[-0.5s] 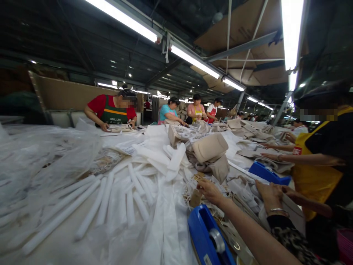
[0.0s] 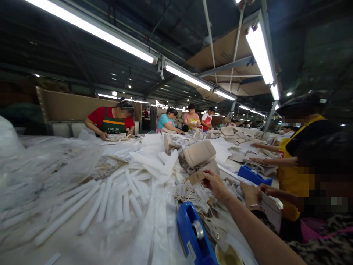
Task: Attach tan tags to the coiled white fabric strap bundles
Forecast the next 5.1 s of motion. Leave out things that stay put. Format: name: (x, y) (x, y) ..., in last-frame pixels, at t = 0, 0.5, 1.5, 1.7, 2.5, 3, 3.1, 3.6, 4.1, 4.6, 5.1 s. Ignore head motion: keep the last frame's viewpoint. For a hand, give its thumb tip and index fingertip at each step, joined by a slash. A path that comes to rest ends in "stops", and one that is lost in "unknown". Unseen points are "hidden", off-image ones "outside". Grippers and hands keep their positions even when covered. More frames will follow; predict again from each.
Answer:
tan tag with white string: (196, 177) (151, 255) outside hidden hidden hidden hidden hidden hidden hidden hidden
right hand: (200, 174)/(202, 173) (161, 249)/(164, 235) unknown

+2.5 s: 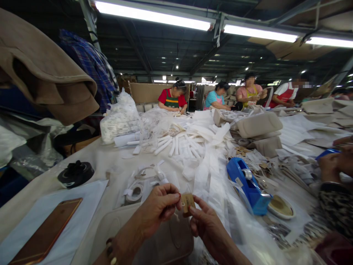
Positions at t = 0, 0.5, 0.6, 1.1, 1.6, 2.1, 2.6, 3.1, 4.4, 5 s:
tan tag with white string: (187, 203) (190, 210) (188, 210) (173, 202) (192, 215) (197, 227) hidden hidden (163, 163) (152, 160)
left hand: (183, 196)/(179, 198) (181, 189)/(175, 191) (182, 189)/(176, 190) (185, 196)/(182, 195) (183, 201)/(179, 204) (169, 227)/(166, 228) (164, 185)/(164, 187) (155, 174)/(160, 172) (149, 164)/(152, 168) (145, 161)/(149, 157)
right hand: (190, 203)/(187, 197) (197, 209)/(196, 208) (198, 211)/(194, 210) (177, 223)/(183, 183) (179, 226)/(181, 215) (187, 243)/(182, 227) (175, 185)/(175, 196) (163, 164)/(164, 167) (165, 164)/(160, 165) (153, 160)/(152, 164)

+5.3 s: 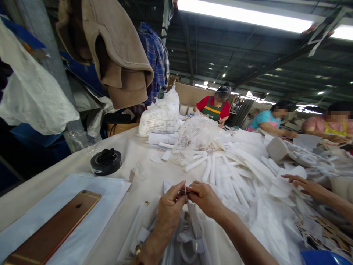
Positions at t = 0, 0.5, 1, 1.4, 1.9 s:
tan tag with white string: (188, 191) (187, 192) (186, 193) (203, 180) (198, 189)
left hand: (186, 196)/(185, 182) (185, 197)/(187, 183) (182, 193)/(185, 194) (179, 199)/(186, 194) (184, 201)/(187, 203)
right hand: (188, 195)/(185, 201) (184, 195)/(184, 197) (193, 197)/(191, 186) (198, 186)/(198, 188) (194, 190)/(198, 194)

